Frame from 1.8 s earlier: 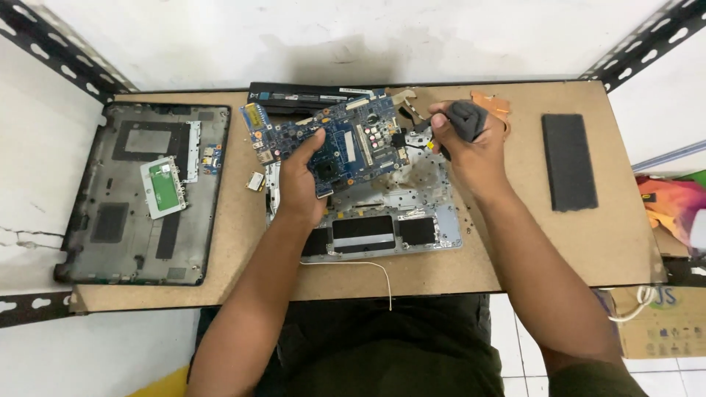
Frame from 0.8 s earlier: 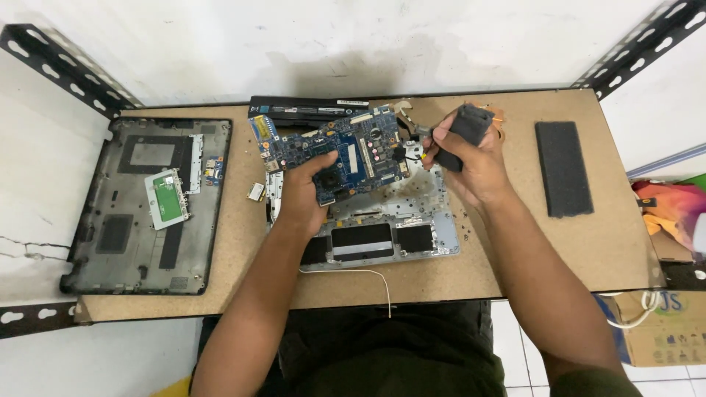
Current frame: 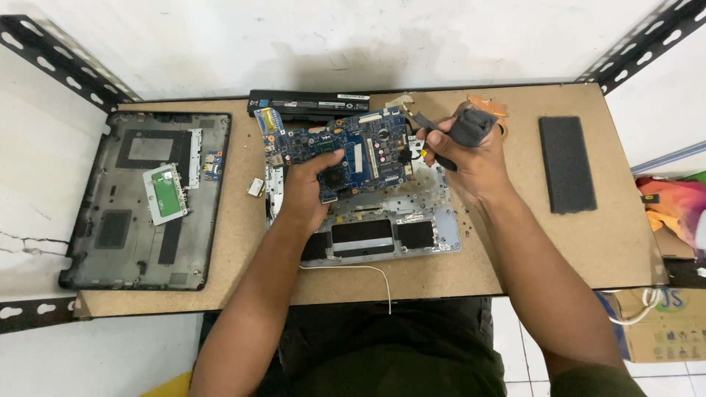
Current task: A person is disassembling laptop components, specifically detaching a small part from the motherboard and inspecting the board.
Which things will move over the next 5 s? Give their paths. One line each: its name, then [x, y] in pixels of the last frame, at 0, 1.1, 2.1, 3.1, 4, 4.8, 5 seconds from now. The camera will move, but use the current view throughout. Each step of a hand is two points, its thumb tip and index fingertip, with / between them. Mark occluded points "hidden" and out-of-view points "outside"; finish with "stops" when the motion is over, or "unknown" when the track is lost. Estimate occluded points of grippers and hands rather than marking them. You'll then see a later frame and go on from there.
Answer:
folded dark gray foam pad: [470, 129] [470, 128] [457, 130] [446, 136] [458, 130] [461, 129] [389, 174]
left hand: [346, 162]/[329, 142] [346, 160]/[334, 138] [361, 164]/[346, 145] [363, 167]/[353, 156] [352, 164]/[330, 148] [337, 120]/[360, 137] [323, 135]/[342, 176]
right hand: [427, 133]/[436, 128] [445, 128]/[441, 117] [421, 136]/[429, 134] [405, 141]/[418, 130] [421, 125]/[423, 135] [463, 134]/[478, 117] [386, 170]/[378, 159]

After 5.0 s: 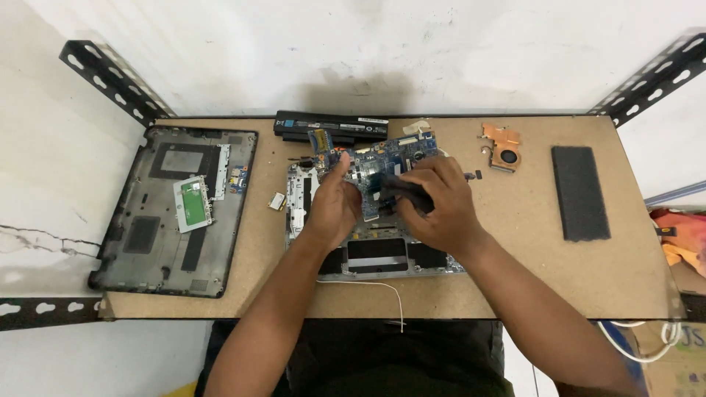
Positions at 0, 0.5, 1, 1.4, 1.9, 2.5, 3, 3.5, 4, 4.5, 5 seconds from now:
blue laptop motherboard: [378, 173] [381, 175] [377, 176] [377, 179] [373, 186] [372, 184] [372, 184] [373, 184] [373, 183] [369, 180] [359, 165]
folded dark gray foam pad: [408, 194] [410, 198] [417, 200] [463, 162] [457, 172] [468, 166] [466, 164] [465, 164] [464, 163] [474, 160] [429, 188]
left hand: [347, 155]/[363, 194] [351, 149]/[365, 194] [345, 151]/[362, 193] [380, 167]/[373, 152] [379, 196]/[368, 181] [371, 197]/[352, 179] [376, 188]/[359, 171] [371, 194]/[356, 179] [376, 193]/[357, 178] [377, 185]/[359, 175] [365, 172]/[354, 174]
right hand: [406, 190]/[399, 180] [408, 190]/[393, 179] [416, 192]/[397, 186] [460, 154]/[471, 168] [440, 160]/[434, 154] [451, 151]/[443, 147] [446, 150]/[440, 149] [445, 154]/[440, 158] [446, 152]/[439, 157] [455, 146]/[451, 144] [388, 206]/[410, 161]

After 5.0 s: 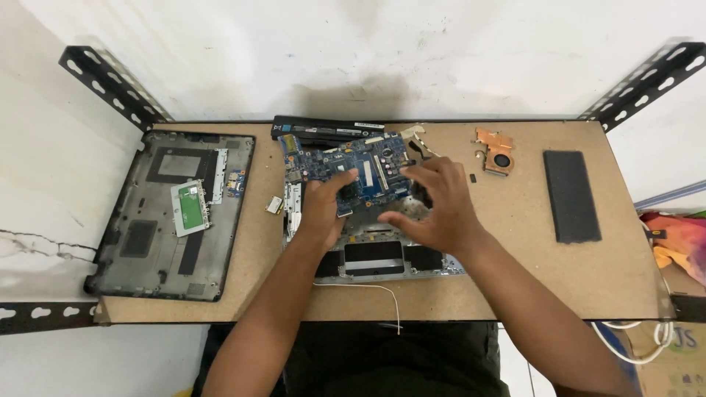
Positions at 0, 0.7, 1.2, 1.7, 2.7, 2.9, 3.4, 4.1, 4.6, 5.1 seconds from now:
blue laptop motherboard: [353, 170] [360, 174] [384, 166] [382, 168] [375, 165] [376, 168] [376, 176] [379, 181] [383, 177] [377, 174]
folded dark gray foam pad: [421, 192] [432, 192] [460, 180] [451, 176] [449, 174] [448, 173] [447, 173] [469, 165] [475, 166] [437, 185]
left hand: [359, 177]/[348, 179] [342, 164]/[348, 136] [379, 189]/[370, 153] [377, 183]/[359, 147] [364, 185]/[349, 156] [361, 184]/[348, 158] [365, 173]/[360, 171] [383, 172]/[366, 176] [384, 175]/[363, 184] [381, 174]/[361, 183]
right hand: [382, 210]/[403, 165] [409, 190]/[398, 187] [426, 170]/[434, 160] [421, 170]/[428, 159] [423, 168]/[427, 158] [419, 171]/[425, 159] [420, 170]/[425, 160] [456, 162]/[472, 141] [465, 167]/[485, 154] [429, 174]/[418, 166]

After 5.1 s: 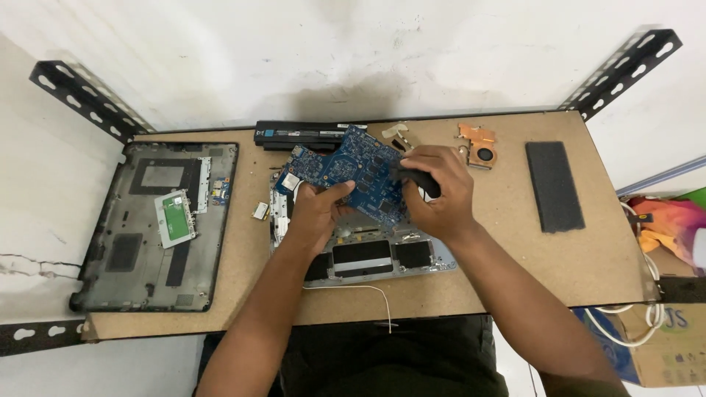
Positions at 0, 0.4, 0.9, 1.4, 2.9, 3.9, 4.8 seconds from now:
blue laptop motherboard: [360, 172] [356, 171] [356, 172] [354, 170] [352, 178] [378, 204] [375, 205]
folded dark gray foam pad: [419, 180] [412, 180] [410, 181] [410, 184] [434, 152] [392, 194] [386, 203]
left hand: [364, 172]/[344, 182] [360, 182]/[351, 180] [355, 178]/[342, 188] [356, 184]/[349, 183] [355, 169]/[338, 170] [373, 209]/[367, 169] [374, 212]/[377, 186]
right hand: [412, 170]/[400, 162] [401, 171]/[395, 163] [401, 170]/[391, 169] [399, 176]/[394, 171] [435, 147]/[454, 131] [379, 187]/[376, 177] [373, 193]/[368, 189]

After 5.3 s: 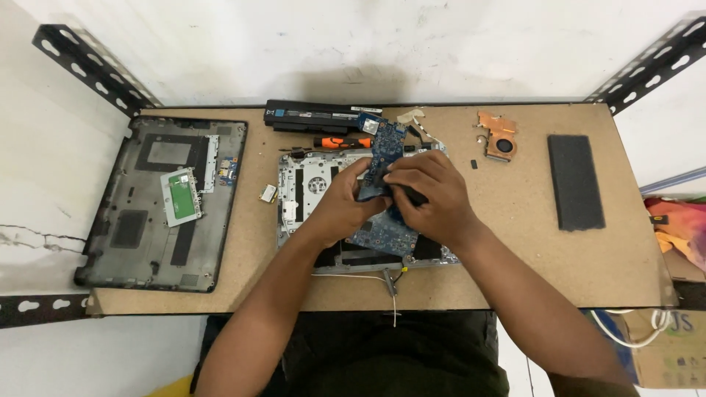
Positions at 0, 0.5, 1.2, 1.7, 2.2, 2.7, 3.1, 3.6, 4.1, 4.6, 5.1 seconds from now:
blue laptop motherboard: [388, 194] [387, 192] [389, 179] [389, 180] [390, 179] [394, 187] stops
folded dark gray foam pad: [408, 194] [405, 205] [402, 207] [407, 198] [407, 206] [446, 154] [422, 166] [427, 162] stops
left hand: [389, 201]/[393, 173] [388, 200]/[378, 160] [362, 163]/[385, 151] [364, 168]/[382, 153] [360, 170]/[372, 154] [371, 183]/[366, 158] [377, 184]/[370, 157] [378, 188]/[377, 160] stops
right hand: [391, 179]/[381, 180] [381, 187]/[371, 189] [382, 194]/[369, 195] [393, 180]/[374, 178] [386, 191]/[371, 191] [429, 148]/[450, 127] [403, 157]/[405, 149] [407, 156]/[412, 159] [407, 154]/[420, 165] [410, 152]/[425, 167] [416, 151]/[430, 164]

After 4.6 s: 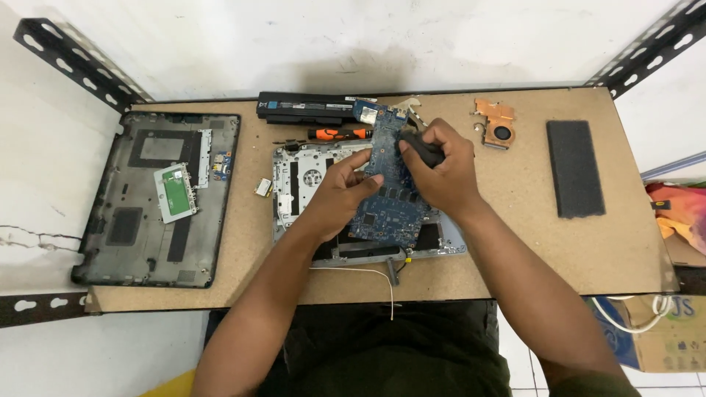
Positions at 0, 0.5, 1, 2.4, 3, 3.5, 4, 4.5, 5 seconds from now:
blue laptop motherboard: [393, 180] [392, 180] [389, 178] [392, 183] [369, 158] [352, 147] [338, 138] [329, 134] [324, 127]
folded dark gray foam pad: [424, 148] [426, 149] [428, 150] [430, 151] [446, 141] [423, 154] [414, 160] [414, 155] [410, 156]
left hand: [376, 179]/[371, 149] [376, 181]/[369, 151] [375, 176]/[370, 147] [377, 177]/[375, 151] [338, 158]/[337, 137] [336, 148]/[331, 126] [323, 140]/[312, 126] [331, 140]/[301, 118] [343, 151]/[297, 116]
right hand: [404, 141]/[420, 156] [410, 139]/[425, 153] [400, 144]/[415, 145] [414, 141]/[427, 153] [437, 126]/[446, 142] [408, 146]/[424, 157] [394, 156]/[401, 167] [394, 154]/[404, 166] [386, 156]/[395, 168]

